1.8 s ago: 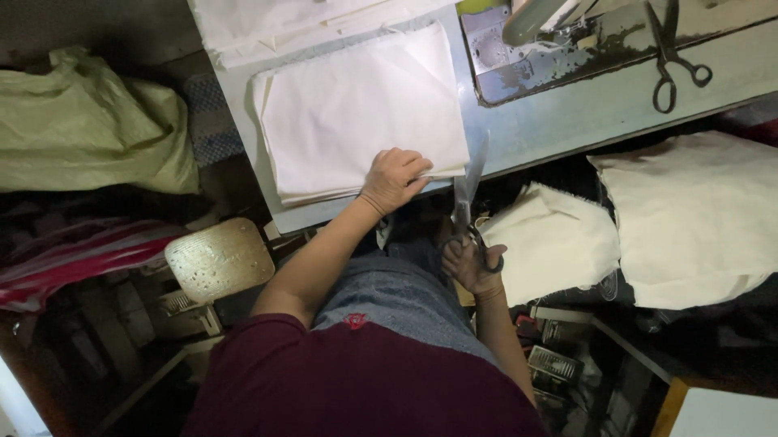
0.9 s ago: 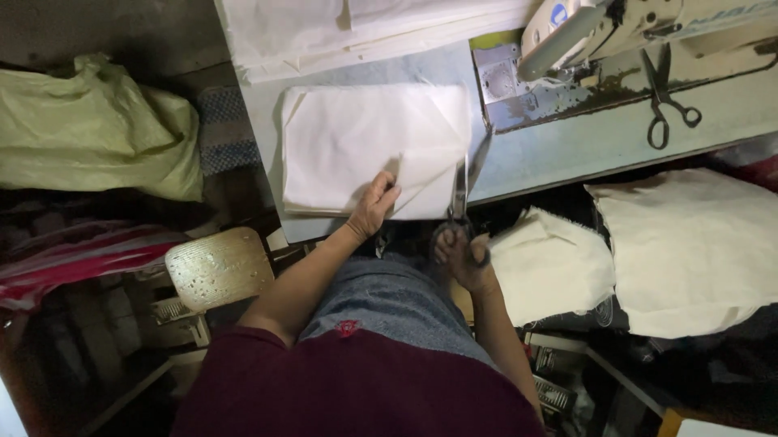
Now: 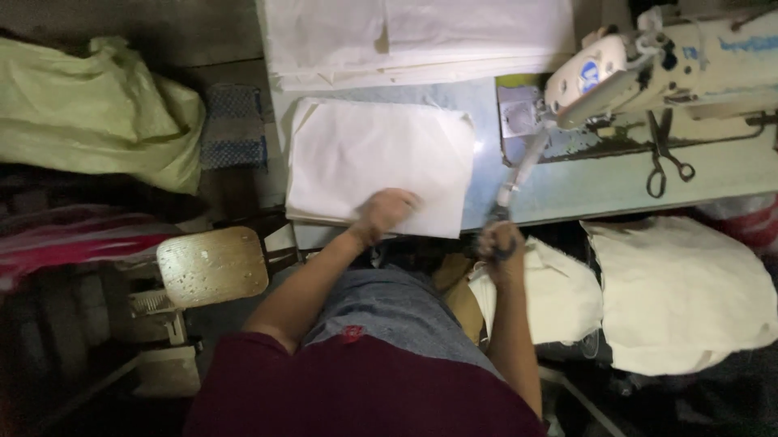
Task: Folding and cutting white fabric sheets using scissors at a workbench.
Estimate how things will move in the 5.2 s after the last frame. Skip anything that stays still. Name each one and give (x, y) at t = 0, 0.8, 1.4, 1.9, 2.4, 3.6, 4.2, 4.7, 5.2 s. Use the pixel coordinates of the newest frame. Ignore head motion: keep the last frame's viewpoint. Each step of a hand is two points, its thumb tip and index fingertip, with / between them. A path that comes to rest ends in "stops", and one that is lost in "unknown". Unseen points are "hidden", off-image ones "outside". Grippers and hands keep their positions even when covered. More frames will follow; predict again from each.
large black-handled scissors: (508, 192) (556, 164) stops
stack of white fabric sheets: (381, 166) (379, 168) (369, 170) (373, 165) (377, 174) (373, 165) (374, 168) (332, 214) (328, 252)
left hand: (396, 209)/(397, 209) (381, 122)/(379, 121) (309, 242)/(308, 229) (341, 256)/(340, 250) (357, 124)/(360, 110) (320, 115)/(330, 92) (303, 120)/(298, 110) (234, 294)/(235, 276) (184, 365)/(197, 338)
right hand: (501, 220)/(492, 231) (464, 150)/(464, 139) (428, 259)/(430, 248) (419, 238)/(413, 221) (454, 127)/(461, 116) (456, 140)/(456, 148) (478, 137)/(485, 142) (512, 277)/(502, 267) (534, 321)/(526, 312)

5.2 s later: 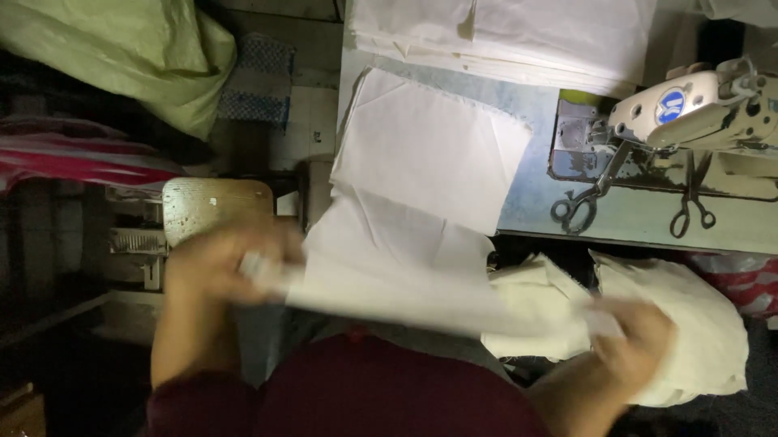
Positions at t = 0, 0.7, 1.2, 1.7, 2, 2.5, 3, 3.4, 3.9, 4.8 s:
stack of white fabric sheets: (419, 212) (437, 157) (439, 155) (449, 152) (449, 152) (447, 160) (434, 158) (420, 205) (410, 207) (436, 153)
left hand: (273, 291)/(283, 269) (423, 97)/(428, 89) (502, 133)/(503, 122) (513, 138)/(518, 133) (509, 140)/(513, 142) (426, 140)/(428, 129) (367, 121)/(356, 114) (286, 257)/(295, 204) (270, 278)/(285, 257) (481, 116)/(483, 117)
right hand: (596, 320)/(588, 311) (510, 170)/(508, 172) (510, 176)/(509, 178) (529, 152)/(529, 153) (529, 151)/(529, 153) (547, 167)/(548, 166) (559, 172)/(563, 174) (603, 329)/(600, 308) (607, 307)/(620, 311) (506, 174)/(503, 167)

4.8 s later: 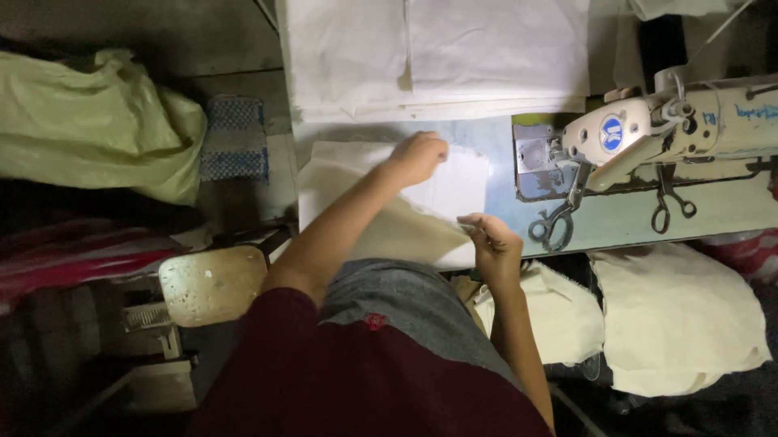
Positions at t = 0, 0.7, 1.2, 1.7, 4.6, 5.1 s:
stack of white fabric sheets: (399, 206) (408, 206) (404, 207) (401, 216) (463, 138) (334, 367)
left hand: (438, 156)/(441, 156) (481, 162)/(482, 158) (472, 173)/(468, 166) (340, 197)/(331, 185) unknown
right hand: (465, 224)/(459, 219) (481, 191)/(489, 199) (482, 185)/(490, 190) (516, 205)/(522, 206) (515, 259)/(532, 259) (651, 411)/(630, 407)

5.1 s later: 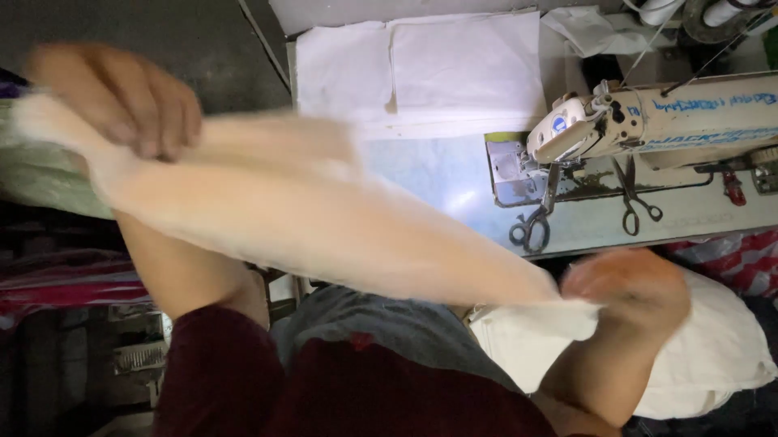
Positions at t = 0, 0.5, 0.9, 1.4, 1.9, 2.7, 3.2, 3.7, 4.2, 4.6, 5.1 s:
large black-handled scissors: (546, 204) (546, 204) (546, 204) (546, 204) (546, 204) (535, 225) (478, 310) (469, 299) (468, 294) (467, 283) (464, 280)
stack of white fabric sheets: (316, 212) (375, 117) (384, 190) (386, 189) (389, 189) (385, 185) (386, 188) (387, 190) (386, 195) (386, 201) (388, 211)
left hand: (83, 160)/(132, 145) (194, 132)/(191, 138) (281, 237)/(272, 237) (383, 218)/(379, 194) (385, 217)/(380, 193) (450, 264)/(461, 257) (456, 260)/(461, 262) (460, 261)/(457, 267) (460, 272)/(454, 279) (453, 285)/(447, 294) (448, 296)/(440, 305)
right hand: (596, 302)/(579, 300) (533, 199)/(516, 188) (482, 260)/(465, 259) (477, 254)/(487, 254) (490, 258)/(494, 254) (521, 267)/(535, 259) (468, 363)/(469, 343) (451, 345)/(470, 357) (446, 336)/(462, 346) (441, 315)/(451, 322) (444, 322)/(453, 327)

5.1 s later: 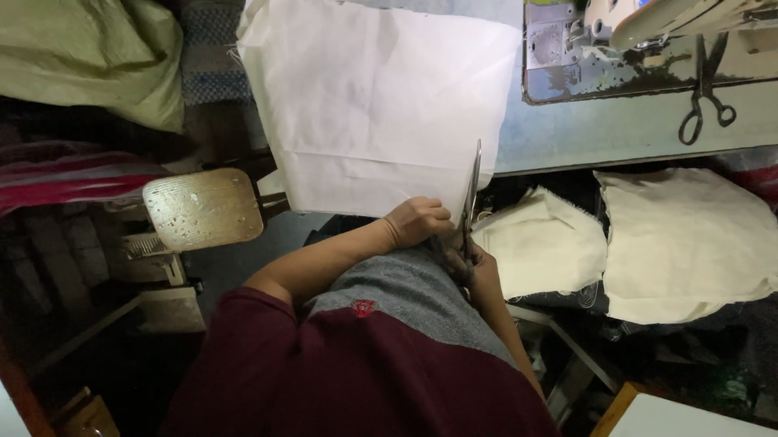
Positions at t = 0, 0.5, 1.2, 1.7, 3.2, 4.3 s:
large black-handled scissors: (469, 206) (466, 185) (468, 163) (474, 137) (599, 106) (599, 106)
stack of white fabric sheets: (379, 112) (372, 114) (371, 117) (367, 106) (362, 103) (370, 99)
left hand: (449, 219)/(439, 228) (443, 225)/(435, 232) (432, 227)/(422, 234) (408, 171)/(406, 157) (452, 56)/(473, 42) (440, 9)/(435, 1)
right hand: (442, 251)/(452, 255) (441, 229)/(449, 235) (443, 200)/(451, 210) (447, 171)/(456, 185) (463, 152)/(499, 129) (460, 148)/(484, 144)

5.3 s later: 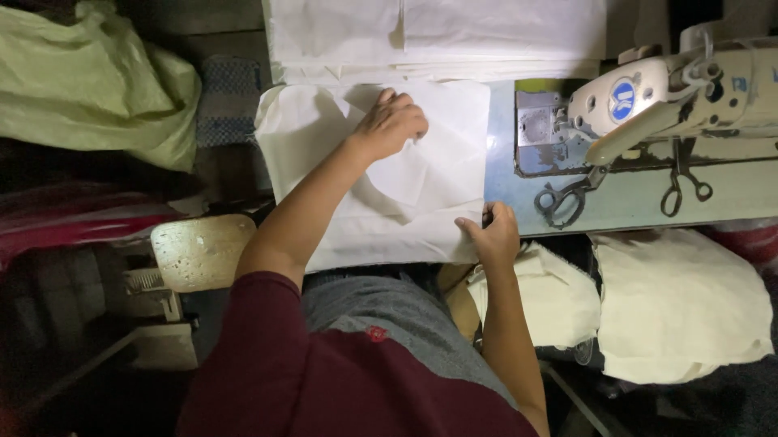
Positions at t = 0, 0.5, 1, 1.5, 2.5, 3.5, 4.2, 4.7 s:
stack of white fabric sheets: (379, 172) (379, 171) (380, 172) (381, 174) (378, 173) (381, 201) (364, 177) (397, 186)
left hand: (418, 134)/(416, 137) (449, 168)/(453, 146) (445, 86)/(449, 81) (411, 159)/(418, 146) (471, 148)/(488, 129) (432, 115)/(442, 105) (55, 146)/(79, 140) (304, 256)/(306, 237)
right hand: (458, 222)/(482, 215) (460, 219)/(484, 214) (459, 222)/(482, 218) (459, 223)/(482, 220) (458, 229)/(474, 231) (490, 264)/(486, 259) (681, 311)/(652, 297) (479, 260)/(471, 251)

